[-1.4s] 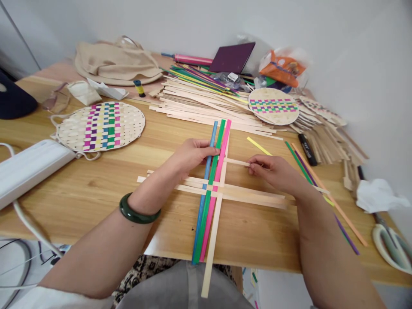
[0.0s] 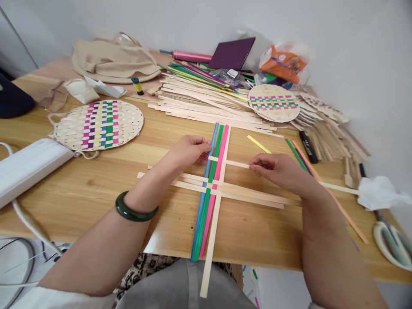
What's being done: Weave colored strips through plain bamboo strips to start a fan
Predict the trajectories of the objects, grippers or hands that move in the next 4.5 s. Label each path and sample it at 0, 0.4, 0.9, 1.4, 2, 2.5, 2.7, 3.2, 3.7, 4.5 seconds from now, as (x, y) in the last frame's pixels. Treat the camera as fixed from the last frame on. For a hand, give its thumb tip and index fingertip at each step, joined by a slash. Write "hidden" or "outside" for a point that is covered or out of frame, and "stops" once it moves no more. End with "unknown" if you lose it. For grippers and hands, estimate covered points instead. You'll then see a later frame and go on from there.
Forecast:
woven lattice of colored and plain strips: (210, 188) (212, 188) (210, 190) (210, 193) (215, 188) (210, 186) (210, 187) (211, 176) stops
plain bamboo strip: (277, 174) (278, 173) (264, 176) (260, 175) (256, 168) (220, 164) (219, 163) (221, 158) (222, 166) (218, 165)
left hand: (214, 149)/(213, 151) (219, 148)/(215, 150) (223, 151)/(217, 151) (224, 154)/(221, 154) (225, 179)/(221, 157) (229, 212)/(212, 171) (230, 212)/(213, 171) (218, 169)/(212, 148) (215, 161)/(210, 159) (206, 175)/(210, 164)
right hand: (250, 166)/(253, 173) (252, 167)/(255, 173) (245, 171)/(244, 174) (244, 174)/(245, 180) (258, 170)/(255, 170) (226, 165)/(222, 166) (223, 165)/(219, 163) (221, 170)/(222, 159) (222, 168)/(222, 164) (221, 172)/(222, 164)

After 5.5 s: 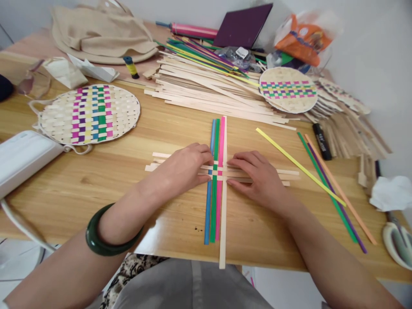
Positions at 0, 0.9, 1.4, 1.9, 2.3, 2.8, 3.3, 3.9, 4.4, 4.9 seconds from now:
left hand: (209, 175)/(212, 167) (210, 175)/(214, 171) (207, 179)/(213, 170) (208, 178)/(212, 169) (209, 179)/(211, 171) (209, 180)/(212, 172) (209, 180)/(215, 166) (213, 180)/(216, 167) (209, 180)/(214, 167) (209, 160)/(213, 159)

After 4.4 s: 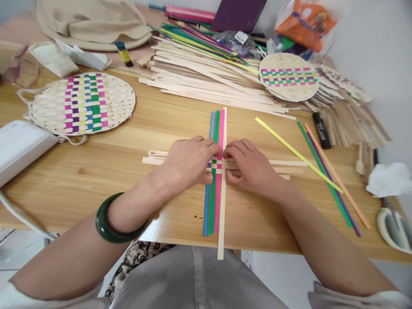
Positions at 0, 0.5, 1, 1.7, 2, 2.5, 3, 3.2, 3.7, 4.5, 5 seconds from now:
plain bamboo strip: (224, 159) (224, 158) (224, 157) (224, 157) (224, 157) (224, 157) (228, 166) (226, 166) (226, 171) (225, 190) (226, 193)
yellow strip: (300, 155) (300, 155) (305, 155) (321, 140) (318, 146) (318, 149) (303, 143) (266, 144) (300, 153) (283, 177) (271, 191)
left hand: (208, 170)/(213, 158) (208, 149)/(211, 148) (204, 139)/(208, 137) (206, 178)/(215, 161) (232, 217)/(238, 182) (229, 219)/(235, 189) (222, 222)/(230, 199) (224, 214)/(223, 189) (200, 186)/(208, 181) (248, 182)/(248, 168) (255, 177)/(254, 172)
right hand: (229, 169)/(224, 160) (232, 173)/(229, 157) (266, 137)/(262, 133) (308, 126)/(305, 122) (299, 127)/(296, 118) (299, 130)/(296, 123) (271, 135)/(264, 133) (234, 139)/(223, 139) (253, 149)/(248, 152) (263, 142)/(256, 141) (250, 149)/(245, 140)

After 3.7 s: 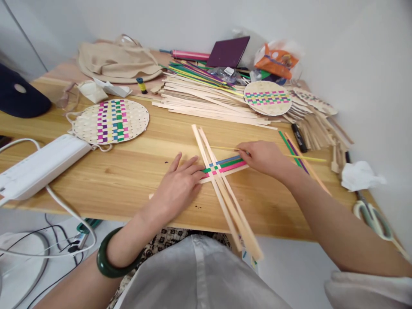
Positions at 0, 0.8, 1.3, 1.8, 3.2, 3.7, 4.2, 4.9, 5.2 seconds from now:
plain bamboo strip: (221, 172) (220, 184) stops
yellow strip: (277, 154) (258, 167) (253, 180) (248, 178) (245, 157) (253, 151) (257, 152) (257, 156) (271, 134)
left hand: (200, 181)/(207, 179) (235, 173)/(236, 164) (238, 167)/(238, 165) (228, 154)/(233, 167) (224, 143)/(215, 134) (224, 146)/(221, 142) (227, 151)/(222, 146) (227, 148)/(223, 145) (227, 147)/(223, 144)
right hand: (241, 152)/(239, 155) (243, 144)/(238, 143) (237, 151)/(231, 143) (236, 151)/(230, 146) (226, 144)/(224, 149) (241, 137)/(238, 140) (252, 134)/(250, 133) (253, 136)/(253, 130) (268, 124)/(263, 125)

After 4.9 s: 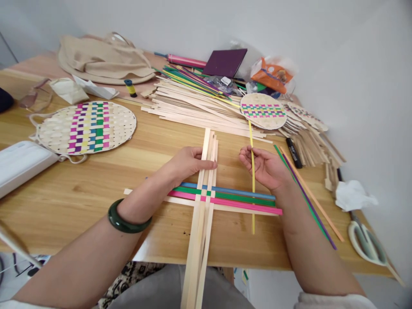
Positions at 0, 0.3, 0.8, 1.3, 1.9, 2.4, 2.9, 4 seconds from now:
plain bamboo strip: (211, 209) (211, 208) (209, 204) (213, 208) (215, 212) (212, 214) (214, 212) (217, 215)
yellow strip: (253, 173) (269, 152) (271, 169) (270, 175) (270, 176) (263, 175) (261, 174) (260, 177)
left hand: (222, 166)/(218, 161) (222, 165)/(217, 159) (220, 163)/(216, 156) (222, 163)/(218, 154) (222, 167)/(220, 162) (222, 174)/(218, 170) (218, 168)/(216, 162) (220, 163)/(218, 162)
right hand: (249, 151)/(250, 146) (266, 140)/(261, 142) (251, 162)/(253, 170) (246, 163)/(241, 166) (245, 169)/(240, 172) (240, 170)/(237, 174) (241, 170)/(239, 176) (237, 174)/(235, 178)

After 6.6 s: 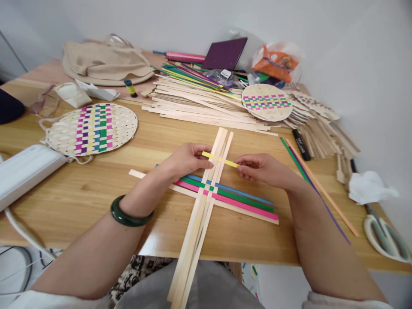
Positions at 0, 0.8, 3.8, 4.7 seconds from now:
woven lattice of colored and plain strips: (208, 190) (205, 178) stops
plain bamboo strip: (210, 204) (207, 193) stops
yellow strip: (257, 173) (240, 158) (243, 158) (244, 158)
left hand: (216, 168)/(220, 155) (116, 175)/(121, 155) unknown
right hand: (238, 170)/(239, 174) (235, 157)/(230, 154) stops

